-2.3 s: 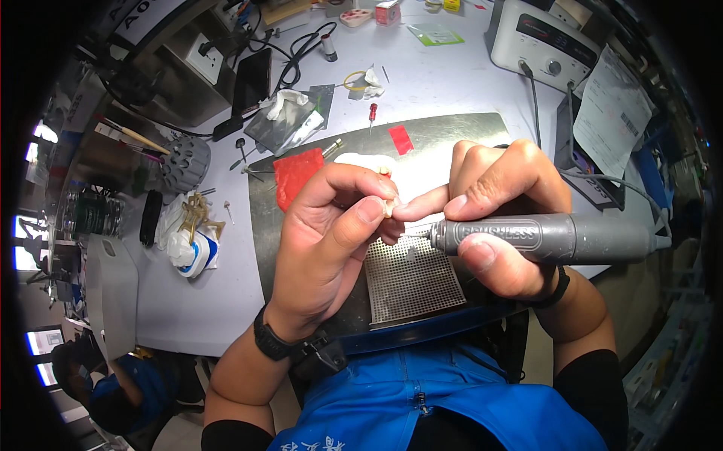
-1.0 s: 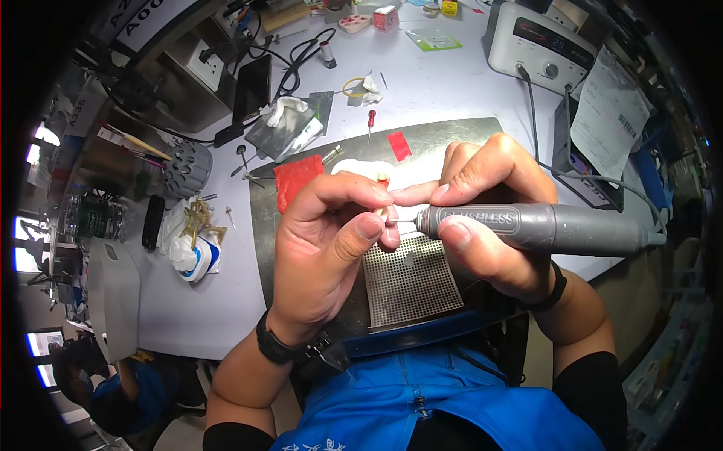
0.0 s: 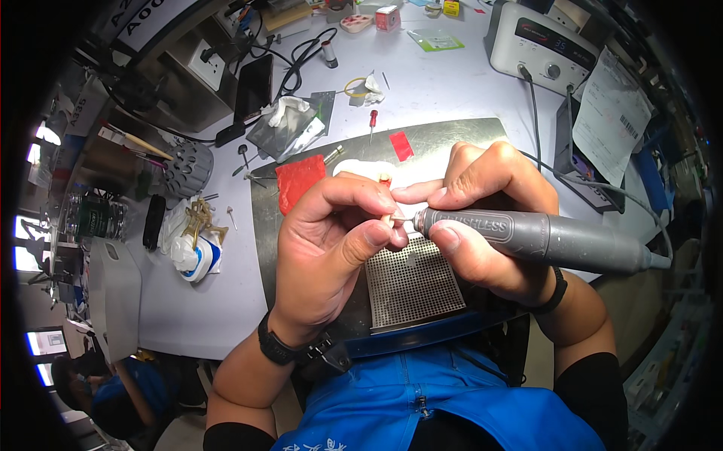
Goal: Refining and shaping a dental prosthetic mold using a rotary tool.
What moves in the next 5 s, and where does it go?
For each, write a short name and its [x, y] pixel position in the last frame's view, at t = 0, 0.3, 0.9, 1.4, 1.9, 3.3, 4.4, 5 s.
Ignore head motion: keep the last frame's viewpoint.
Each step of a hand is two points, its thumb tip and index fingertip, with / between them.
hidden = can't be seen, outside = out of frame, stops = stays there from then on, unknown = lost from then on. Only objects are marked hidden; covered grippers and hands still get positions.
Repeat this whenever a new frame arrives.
gray rotary handpiece: [531, 237] [533, 236] [535, 236] [533, 235] [532, 236] [529, 245] [551, 239] [548, 238]
left hand: [382, 231]/[381, 205] [385, 233]/[382, 207] [387, 233]/[380, 208] [375, 229]/[377, 203] [358, 212]/[372, 198] unknown
right hand: [441, 237]/[451, 204] [442, 236]/[453, 203] [443, 236]/[454, 203] [446, 231]/[455, 201] [442, 239]/[453, 201] [438, 237]/[449, 204] [490, 257]/[483, 205] [488, 252]/[482, 204]

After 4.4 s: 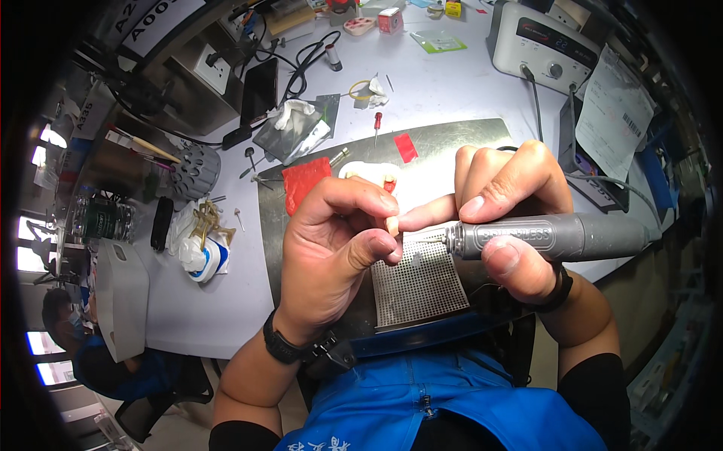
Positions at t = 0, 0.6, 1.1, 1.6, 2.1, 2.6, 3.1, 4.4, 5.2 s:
gray rotary handpiece: [550, 238] [547, 237] [543, 240] [541, 231] [536, 226] [530, 225] stops
small ivory dental crown: [392, 224] [389, 208] [383, 208] [396, 223] [400, 227] stops
left hand: [388, 242]/[378, 207] [380, 221]/[383, 190] [384, 223]/[379, 193] [400, 241]/[383, 206] [400, 246]/[387, 210] stops
right hand: [490, 256]/[483, 205] [488, 251]/[482, 204] [474, 255]/[471, 207] [477, 248]/[478, 200] [466, 237]/[467, 199] [460, 237]/[460, 197] [458, 241]/[458, 200] stops

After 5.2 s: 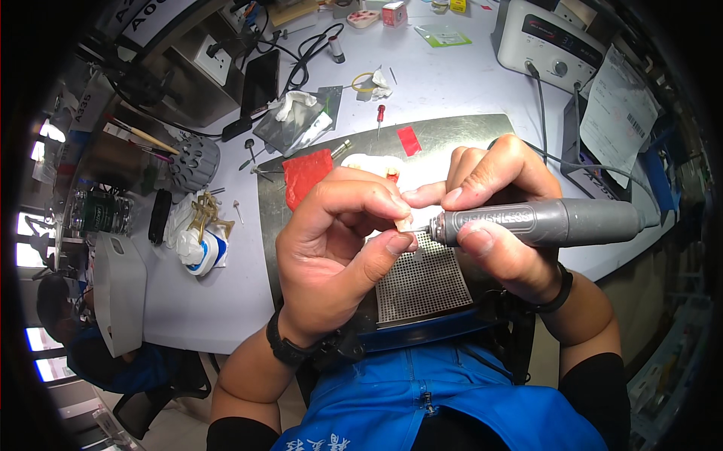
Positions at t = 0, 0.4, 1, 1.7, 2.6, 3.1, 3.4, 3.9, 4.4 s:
gray rotary handpiece: [538, 222] [562, 229] [565, 234] [563, 222] [429, 374] [578, 250] [611, 214] [558, 194] [531, 204]
small ivory dental crown: [403, 223] [401, 219] [387, 202] [400, 212] [406, 218] [405, 220] [365, 219] hidden hidden
left hand: [401, 241]/[391, 207] [402, 242]/[391, 204] [392, 217]/[381, 185] [400, 229]/[391, 193] [398, 238]/[392, 204] [397, 238]/[389, 203] [360, 226]/[349, 202] [336, 202]/[347, 202] [356, 196]/[360, 179]
right hand: [468, 236]/[468, 198] [497, 233]/[490, 190] [481, 237]/[476, 195] [496, 204]/[470, 178] [470, 221]/[465, 187] [467, 222]/[465, 190] [446, 235]/[448, 206] [416, 176]/[390, 145] [395, 196]/[376, 138]

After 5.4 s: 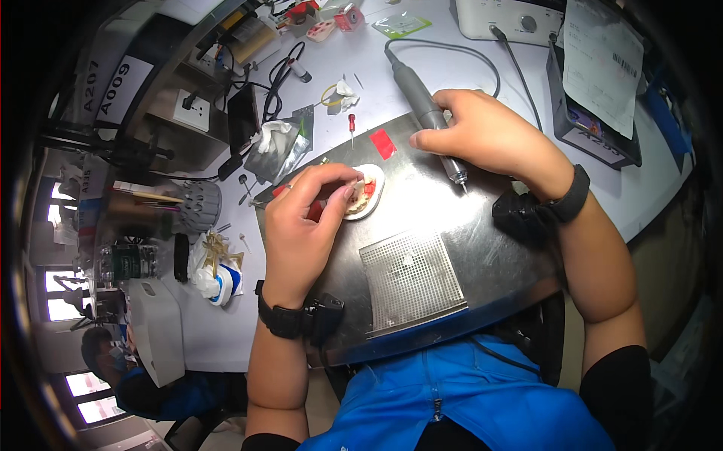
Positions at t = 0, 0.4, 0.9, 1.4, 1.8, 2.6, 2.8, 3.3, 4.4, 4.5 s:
gray rotary handpiece: [429, 116] [427, 131] [378, 113] stops
small ivory dental crown: [357, 184] [368, 190] hidden hidden hidden hidden [376, 184] [333, 166] [359, 186] [358, 190]
white dental arch model: [364, 194] [364, 194] [364, 194] [356, 199] [357, 244] [366, 261] [352, 201] [292, 191] [302, 202] [305, 202]
left hand: [345, 189]/[350, 177] [354, 192]/[364, 182] [355, 193]/[358, 184] [366, 224]/[353, 175] [376, 287]/[358, 202] [362, 317]/[370, 226] [353, 237]/[332, 149] [354, 215]/[295, 125] [368, 235]/[313, 125] [376, 237]/[314, 125]
right hand: [420, 142]/[441, 131] [430, 150]/[447, 121] [429, 153]/[444, 120] [402, 192]/[382, 158] [390, 262]/[359, 214] [382, 283]/[382, 235] [370, 220]/[377, 171] [373, 236]/[360, 150] [365, 187]/[359, 188] [366, 189]/[360, 188]

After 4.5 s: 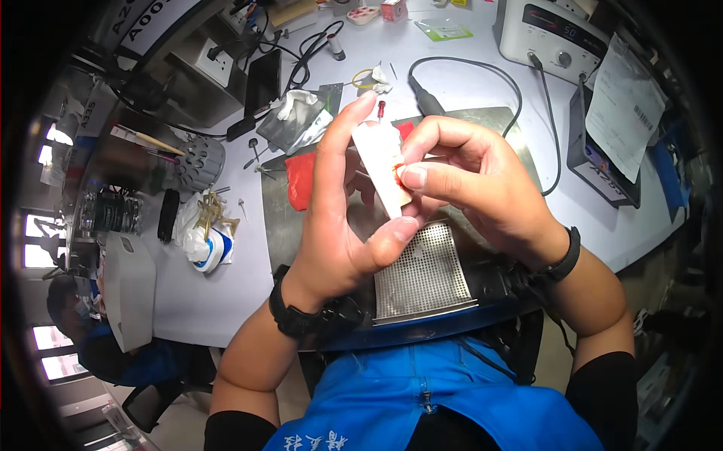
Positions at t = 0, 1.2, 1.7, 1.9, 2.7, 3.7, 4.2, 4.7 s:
small ivory dental crown: [400, 171] [399, 180] [401, 184] [404, 182] [403, 202] [399, 202] stops
white dental arch model: [382, 165] [379, 169] [382, 174] [381, 173] [380, 185] [377, 184] stops
left hand: [410, 221]/[362, 99] [409, 223]/[359, 98] [408, 228]/[367, 106] [407, 229]/[366, 106] [415, 247]/[370, 112] [418, 265]/[346, 105] [412, 255]/[361, 113] [413, 256]/[357, 112]
right hand: [412, 172]/[399, 170] [412, 173]/[397, 176] [414, 177]/[401, 178] [414, 176]/[401, 177] [419, 194]/[406, 187] [413, 199]/[403, 190] stops

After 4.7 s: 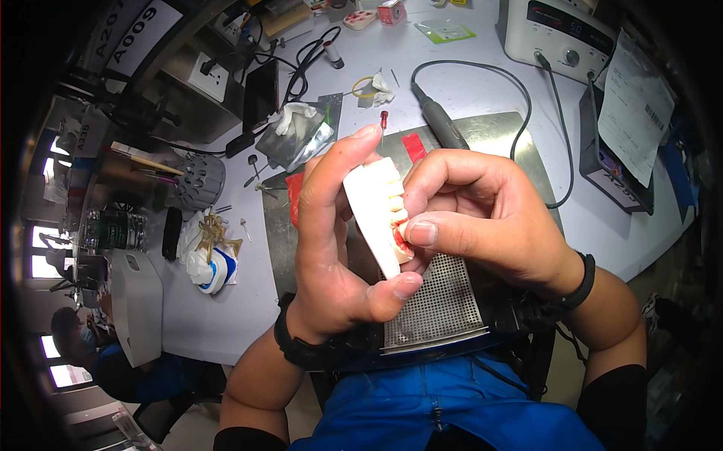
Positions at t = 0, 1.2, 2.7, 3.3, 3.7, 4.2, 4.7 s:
small ivory dental crown: [403, 229] [402, 226] [410, 206] hidden hidden hidden hidden
white dental arch model: [377, 213] [379, 209] [416, 247] [398, 239] [404, 242] [402, 243] [391, 232]
left hand: [421, 288]/[355, 131] [420, 282]/[366, 128] [315, 182]/[477, 226] [309, 168]/[459, 204] [314, 168]/[460, 200] [326, 168]/[451, 183] [344, 192]/[416, 193]
right hand: [416, 233]/[410, 214] [414, 228]/[412, 213] [416, 187]/[406, 198] [412, 206]/[406, 188] [414, 208]/[407, 186] [411, 209]/[402, 186] [426, 133]/[439, 143]

